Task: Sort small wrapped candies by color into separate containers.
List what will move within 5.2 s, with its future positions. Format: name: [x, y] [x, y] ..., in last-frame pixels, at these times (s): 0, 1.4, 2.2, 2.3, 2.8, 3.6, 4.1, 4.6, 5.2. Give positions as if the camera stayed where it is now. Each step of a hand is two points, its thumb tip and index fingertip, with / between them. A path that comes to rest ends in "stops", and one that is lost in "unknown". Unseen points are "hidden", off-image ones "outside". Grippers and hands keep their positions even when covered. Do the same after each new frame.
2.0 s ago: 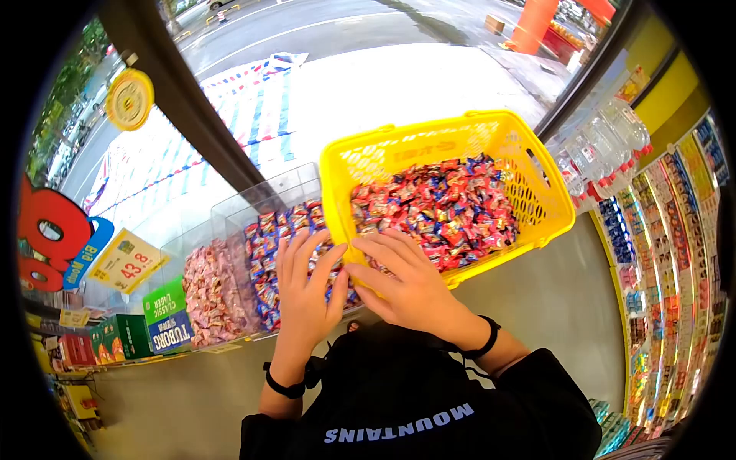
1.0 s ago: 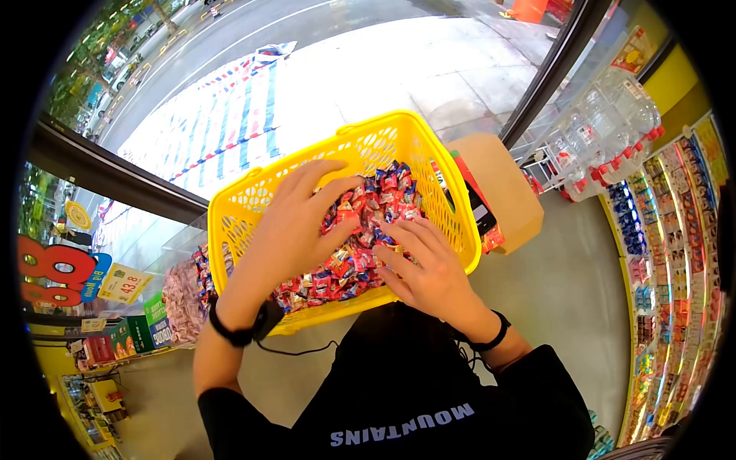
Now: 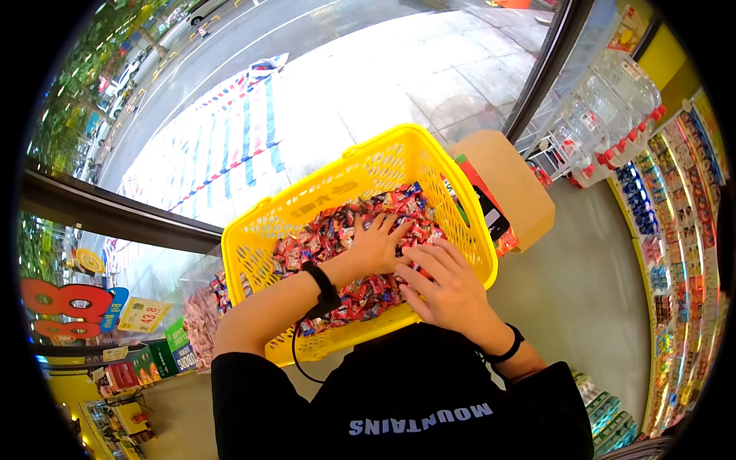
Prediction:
small blue and red wrapped candy: hidden hidden [257, 365] [250, 363] [246, 331] hidden hidden hidden hidden
small blue and red wrapped candy: hidden hidden hidden hidden hidden hidden hidden [335, 215] [260, 307]
left hand: [403, 261]/[407, 221] [388, 345]/[397, 311] [259, 370]/[247, 360] [252, 366]/[240, 358] [251, 331]/[243, 329] [242, 328]/[227, 311] [277, 322]/[262, 293] [274, 321]/[262, 296] [274, 325]/[260, 305]
right hand: [405, 288]/[405, 270] [407, 304]/[399, 289] [267, 365]/[256, 357] [258, 363]/[247, 354] [251, 350]/[242, 340] [256, 361]/[241, 350] [340, 251]/[332, 225] [345, 228]/[345, 228] [275, 310]/[264, 308]

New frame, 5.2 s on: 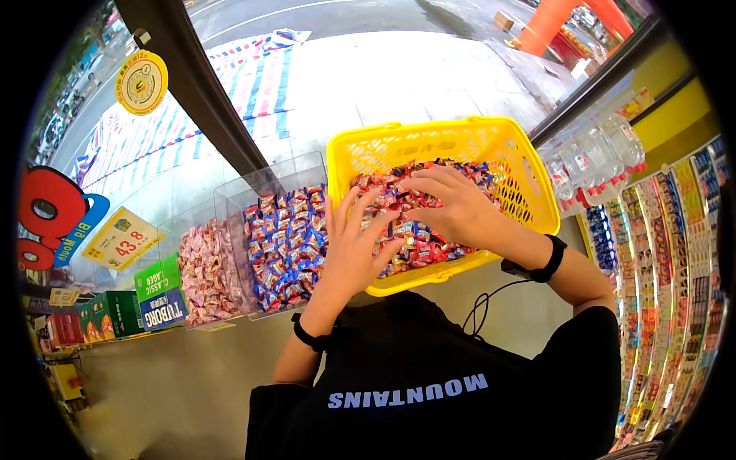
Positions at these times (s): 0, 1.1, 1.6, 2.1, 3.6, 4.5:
small blue and red wrapped candy: [401, 215] [342, 242] hidden hidden hidden hidden
small blue and red wrapped candy: hidden hidden hidden hidden [478, 207] [330, 249]
left hand: [400, 242]/[394, 215] [333, 248]/[328, 243] [278, 230]/[273, 221] [365, 193]/[370, 166] [469, 207]/[469, 199] [333, 264]/[324, 247]
right hand: [421, 220]/[413, 213] [390, 254]/[387, 244] [392, 253]/[390, 244] [452, 241]/[456, 231] [478, 224]/[490, 198] [344, 256]/[334, 244]

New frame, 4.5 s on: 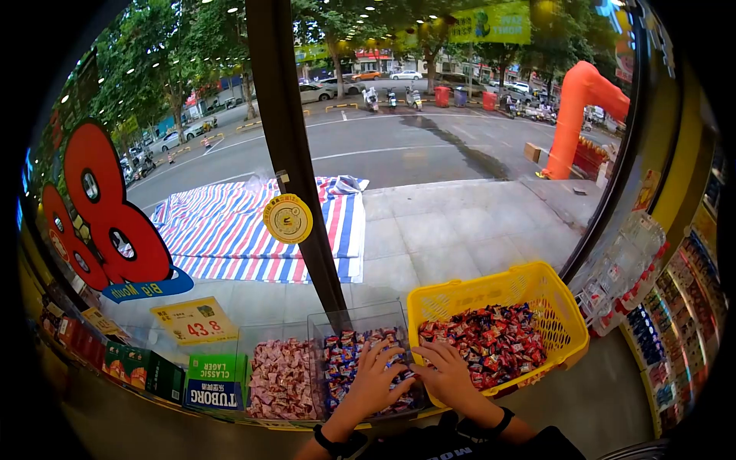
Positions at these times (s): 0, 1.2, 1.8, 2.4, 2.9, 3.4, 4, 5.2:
small blue and red wrapped candy: [409, 370] [367, 388] hidden hidden hidden hidden hidden hidden
left hand: [410, 382]/[405, 369] [375, 393]/[367, 379] [373, 391]/[367, 376] [460, 356]/[460, 338] [472, 362]/[471, 345] [479, 364]/[479, 349] [480, 363]/[479, 349] [513, 370]/[509, 359]
right hand: [419, 376]/[413, 366] [413, 376]/[409, 368] [408, 376]/[403, 365] [518, 352]/[518, 335] [539, 349]/[538, 339] [528, 336]/[520, 328] [487, 322]/[485, 322] [521, 359]/[517, 351]

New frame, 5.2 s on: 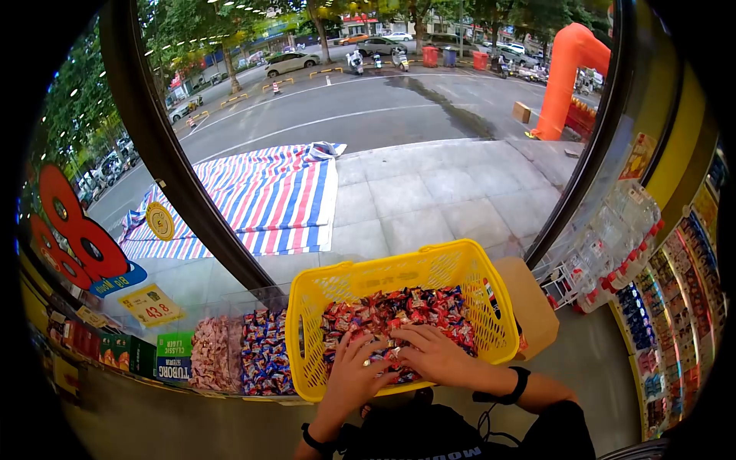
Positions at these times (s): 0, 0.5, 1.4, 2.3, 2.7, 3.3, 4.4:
small blue and red wrapped candy: [392, 354] [404, 354] [282, 392] [278, 371] [277, 366] hidden hidden
left hand: [394, 377]/[388, 363] [393, 369]/[395, 365] [277, 397]/[272, 393] [278, 379]/[275, 371] [281, 373]/[277, 362] [286, 376]/[284, 367] [387, 366]/[374, 337]
right hand: [405, 366]/[401, 356] [419, 365]/[413, 352] [291, 397]/[283, 385] [286, 382]/[281, 375] [284, 377]/[281, 367] [285, 372]/[286, 365] [415, 375]/[415, 355]

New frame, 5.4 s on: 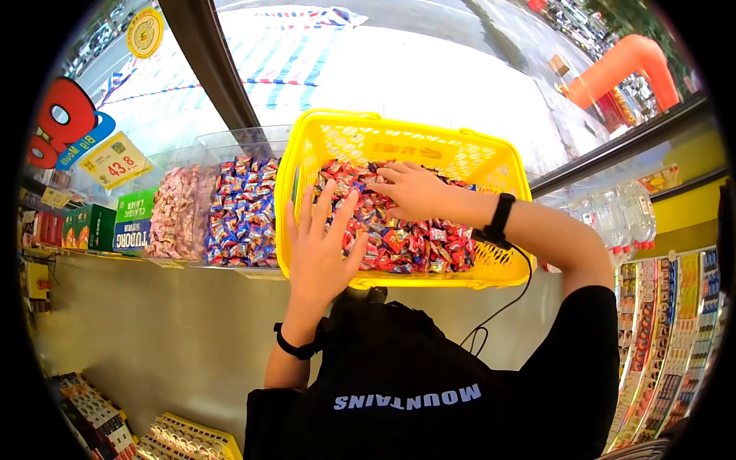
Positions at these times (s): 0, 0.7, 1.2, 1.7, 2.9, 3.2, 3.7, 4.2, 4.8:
small blue and red wrapped candy: hidden hidden [383, 201] [395, 225] [429, 282] [398, 284] [219, 238] [250, 246] hidden
left hand: [359, 235]/[355, 195] [360, 236]/[355, 196] [361, 234]/[353, 203] [377, 248]/[372, 217] [417, 293]/[423, 278] [392, 291]/[391, 279] [217, 242]/[209, 241] [249, 255]/[246, 251] [258, 247]/[260, 219]
right hand: [387, 214]/[373, 185] [381, 205]/[378, 196] [388, 210]/[387, 206] [403, 232]/[399, 222] [433, 287]/[439, 275] [407, 290]/[409, 275] [315, 243]/[313, 229] [335, 236]/[336, 225] [333, 240]/[335, 226]

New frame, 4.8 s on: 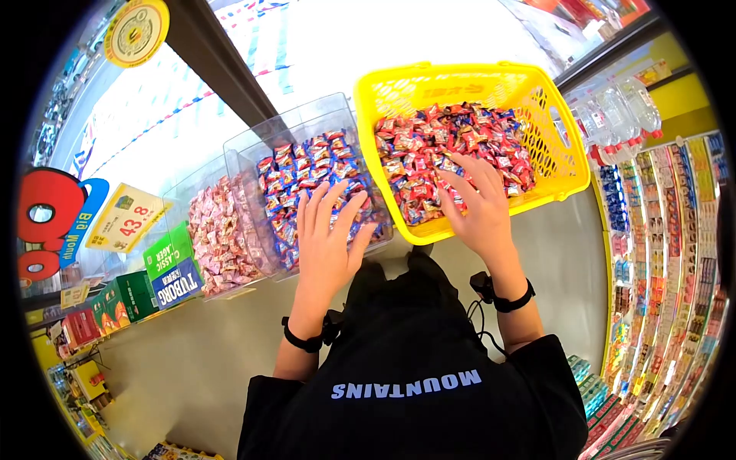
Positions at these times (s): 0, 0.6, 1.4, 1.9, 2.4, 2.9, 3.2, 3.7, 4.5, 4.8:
small blue and red wrapped candy: hidden hidden hidden hidden [436, 135] [472, 190] [467, 197] [468, 194] [336, 184] [332, 199]
left hand: [366, 227]/[361, 195] [449, 205]/[449, 164] [465, 197]/[464, 171] [466, 197]/[460, 173] [468, 195]/[457, 165] [467, 203]/[463, 191] [465, 206]/[462, 195] [463, 200]/[458, 195] [341, 192]/[328, 183] [337, 210]/[317, 186]
right hand: [445, 191]/[446, 176] [519, 185]/[527, 164] [540, 178]/[539, 165] [442, 166]/[428, 157] [450, 157]/[449, 145] [479, 198]/[483, 186] [473, 203]/[478, 189] [474, 202]/[481, 187] [476, 185]/[472, 174] [476, 180]/[474, 170]

